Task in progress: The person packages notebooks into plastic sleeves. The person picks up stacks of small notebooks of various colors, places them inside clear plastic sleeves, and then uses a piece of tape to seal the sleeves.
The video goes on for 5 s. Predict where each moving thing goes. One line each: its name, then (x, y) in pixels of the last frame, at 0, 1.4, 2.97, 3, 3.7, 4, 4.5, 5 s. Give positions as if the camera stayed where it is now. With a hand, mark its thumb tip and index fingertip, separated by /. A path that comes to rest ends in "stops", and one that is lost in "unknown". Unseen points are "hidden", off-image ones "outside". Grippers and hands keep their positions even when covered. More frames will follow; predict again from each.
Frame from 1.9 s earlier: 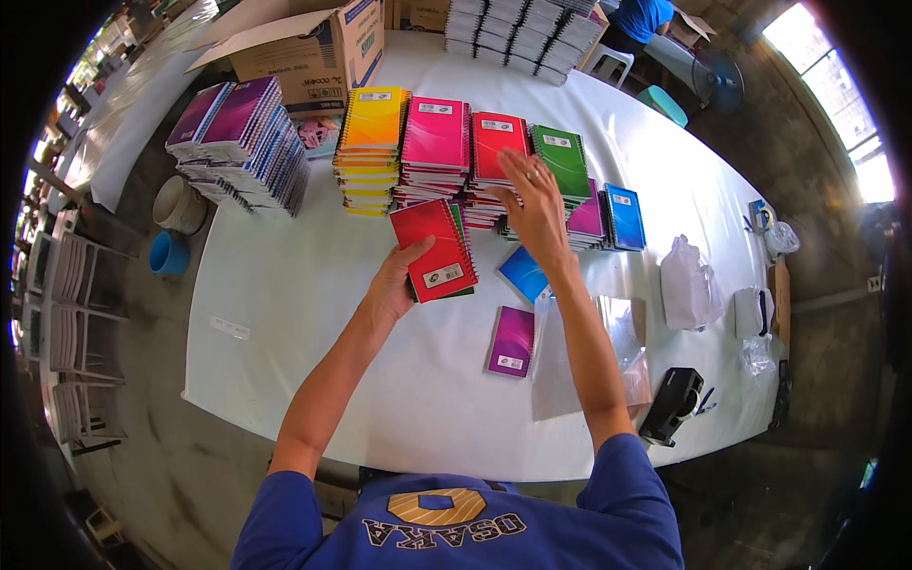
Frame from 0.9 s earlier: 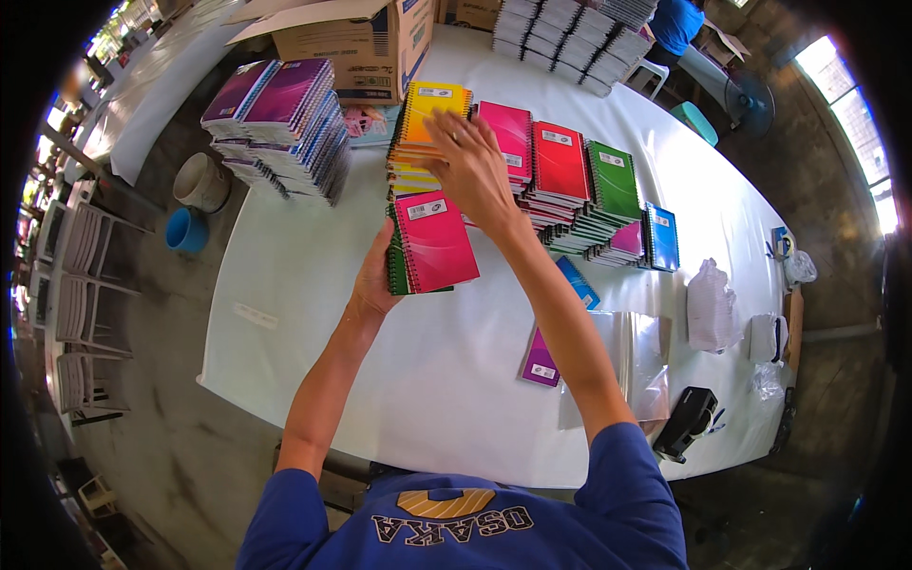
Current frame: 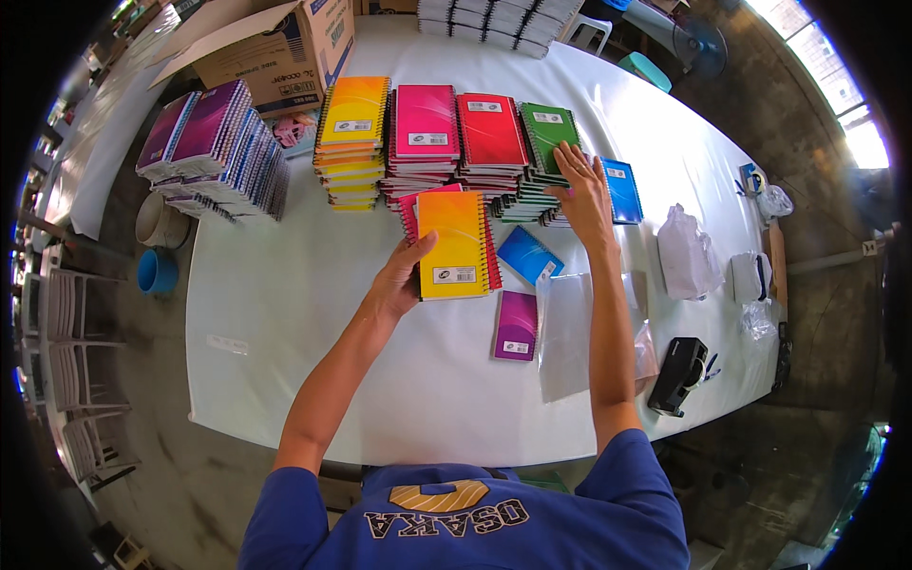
stack of small colored spiral notebooks: (450, 244) (417, 244) (443, 301) (455, 301) (515, 303) (513, 304) (518, 341) (512, 336)
blue spiral notebook: (620, 191) (620, 191) (620, 191) (620, 191) (622, 189) (642, 207) (554, 369) (551, 355)
left hand: (431, 228)/(449, 226) (386, 234)/(407, 219) (402, 283)/(445, 279) (409, 284)/(452, 280) (487, 288)/(512, 283) (487, 289)/(506, 283) (491, 332)/(515, 321) (486, 333)/(501, 311)
right hand: (568, 176)/(554, 148) (434, 162)/(426, 142) (571, 205)/(571, 180) (594, 199)/(599, 172) (629, 215)/(624, 193) (656, 225)/(656, 214) (615, 232)/(611, 233) (566, 333)/(567, 283)

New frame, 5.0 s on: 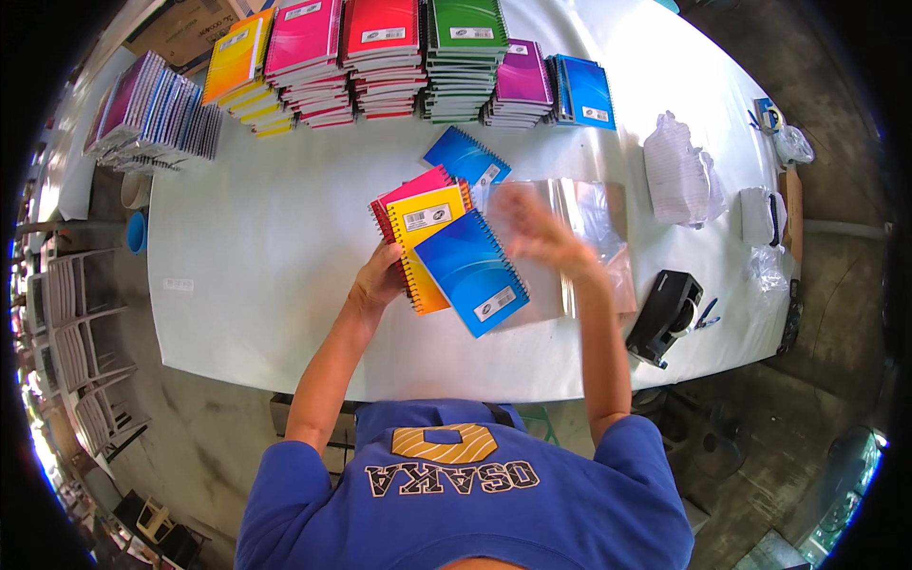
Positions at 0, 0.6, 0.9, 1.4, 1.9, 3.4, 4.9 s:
stack of small colored spiral notebooks: (435, 249) (367, 328) (367, 319) (373, 312) (368, 313) (357, 331) (366, 312)
blue spiral notebook: (470, 272) hidden hidden hidden hidden (358, 335) (363, 312)
left hand: (393, 244)/(430, 221) (371, 360)/(343, 258) (376, 347)/(343, 252) (370, 326)/(354, 270) (367, 324)/(349, 265) (346, 325)/(352, 285) (361, 303)/(342, 263)
right hand: (503, 247)/(511, 187) (379, 348)/(393, 276) (379, 333)/(402, 270) (385, 338)/(403, 267) (400, 326)/(412, 270) (360, 332)/(391, 281) (488, 316)/(498, 313)

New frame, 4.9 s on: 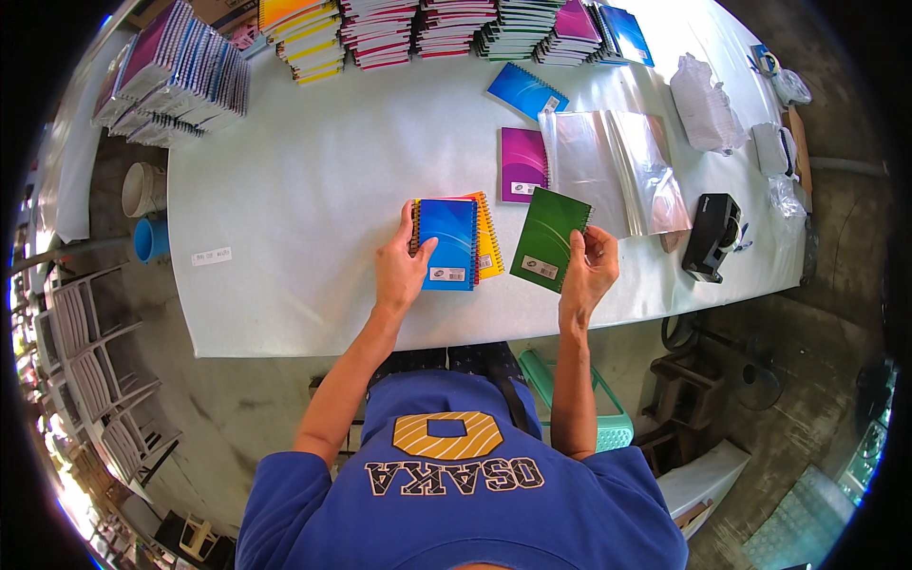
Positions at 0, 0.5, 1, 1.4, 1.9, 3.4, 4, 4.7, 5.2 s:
stack of small colored spiral notebooks: (450, 242) (449, 240) (449, 240) (449, 240) (449, 240) (456, 253) (452, 246) (460, 245) (603, 261)
blue spiral notebook: (446, 244) (443, 244) (453, 238) (390, 202) (439, 259) hidden hidden hidden hidden
green spiral notebook: (550, 239) (516, 257) (547, 254) (457, 240) (440, 206) hidden hidden hidden hidden
left hand: (434, 241)/(407, 203) (432, 243)/(412, 201) (479, 266)/(473, 211) (380, 237)/(353, 171) (408, 243)/(427, 210) (455, 292)/(416, 199) (435, 270)/(417, 210) (425, 265)/(424, 211) (542, 168)/(496, 119)
right hand: (577, 232)/(584, 229) (542, 233)/(542, 226) (573, 236)/(572, 229) (486, 221)/(496, 213) (455, 251)/(467, 226) (456, 293)/(476, 219) (449, 287)/(464, 216) (452, 275)/(472, 215) (600, 284)/(616, 245)

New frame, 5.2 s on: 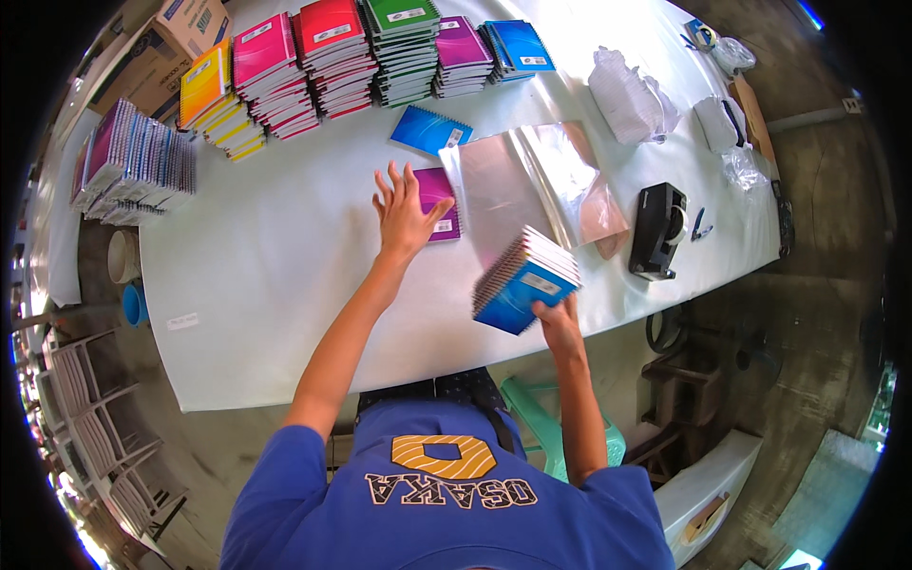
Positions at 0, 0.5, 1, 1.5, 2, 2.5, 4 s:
stack of small colored spiral notebooks: (526, 282) (579, 288) (399, 260) (332, 266) (347, 261) stops
clear plastic sleeve: (527, 192) (540, 198) (363, 261) (348, 269) (350, 266) (362, 263) (348, 267)
left hand: (453, 202)/(404, 164) (463, 175)/(466, 143) (278, 239)/(275, 219) (273, 239)/(273, 224) (324, 273)/(327, 258) (320, 275)/(317, 255) (343, 280)/(308, 247)
right hand: (526, 306)/(542, 263) (593, 296)/(597, 270) (395, 246)/(401, 232) (314, 266)/(345, 249) (366, 260)/(373, 248) (442, 272)/(459, 269) (340, 199)/(322, 195)

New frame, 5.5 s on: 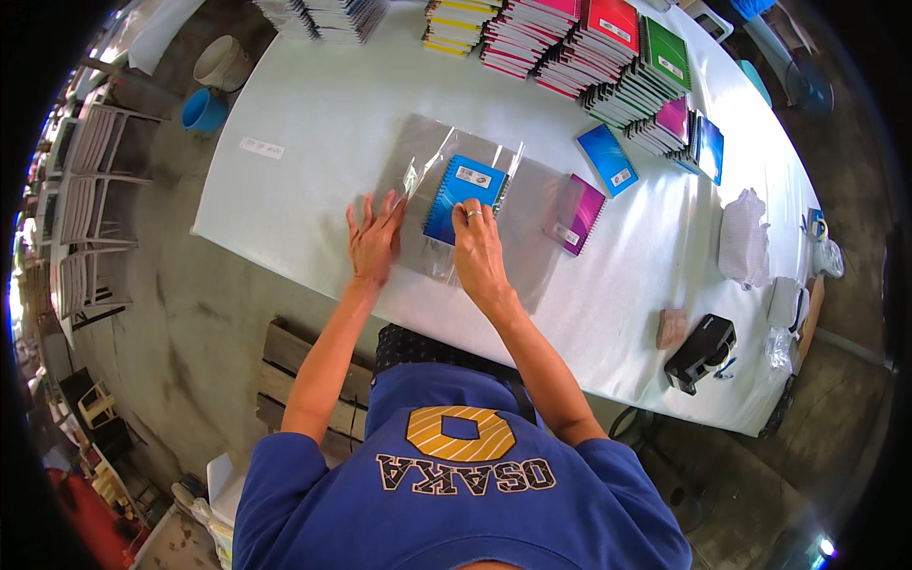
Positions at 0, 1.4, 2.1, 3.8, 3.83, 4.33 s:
left hand: (393, 224)/(402, 199) (440, 186)/(433, 159) (325, 215)/(361, 190) (466, 193)/(524, 175) (465, 193)/(525, 173) (453, 182)/(540, 156)
right hand: (464, 230)/(459, 211) (445, 212)/(460, 221) (453, 208)/(463, 214) (477, 257)/(454, 225) (471, 262)/(448, 233) (684, 389)/(684, 390)

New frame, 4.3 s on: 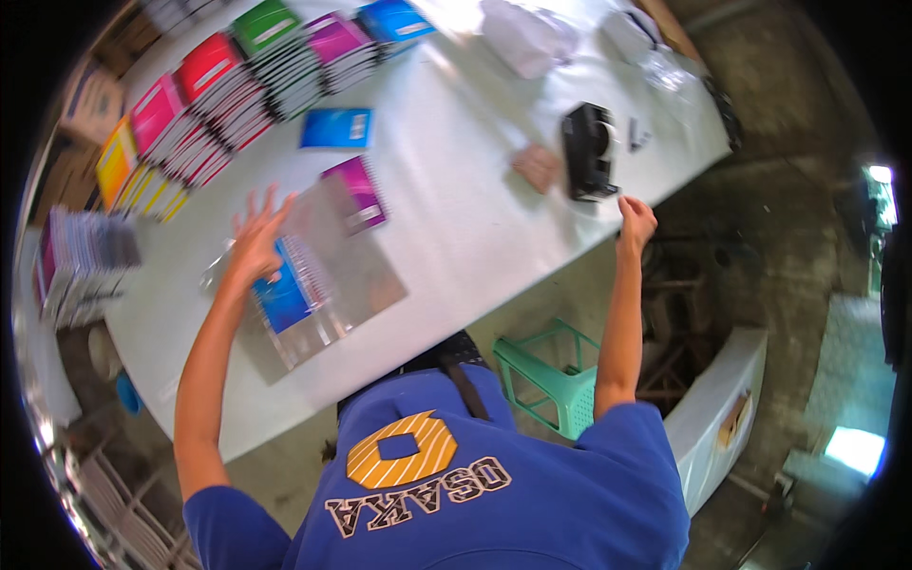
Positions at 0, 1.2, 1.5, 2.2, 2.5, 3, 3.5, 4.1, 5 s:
stack of small colored spiral notebooks: (285, 286) (271, 296) (289, 283) (289, 284) (288, 298) (261, 301) stops
clear plastic sleeve: (289, 291) (274, 299) (293, 287) (289, 286) (284, 291) (265, 307) stops
piece of clear tape: (616, 197) (577, 206) (296, 289) hidden hidden hidden hidden hidden hidden
left hand: (261, 287)/(281, 201) (259, 288)/(264, 204) (278, 275)/(281, 193) (254, 267)/(222, 254) (273, 306)/(258, 281) (245, 329)/(248, 297) (271, 338)/(247, 309) (268, 340)/(249, 307) (252, 294)/(239, 261)
right hand: (595, 193)/(597, 192) (579, 210)/(584, 209) (303, 283)/(320, 272) (293, 283)/(315, 239) (285, 300)/(297, 247) (303, 313)/(276, 246) (301, 322)/(280, 284) (302, 331)/(281, 290) (273, 284)/(275, 272)

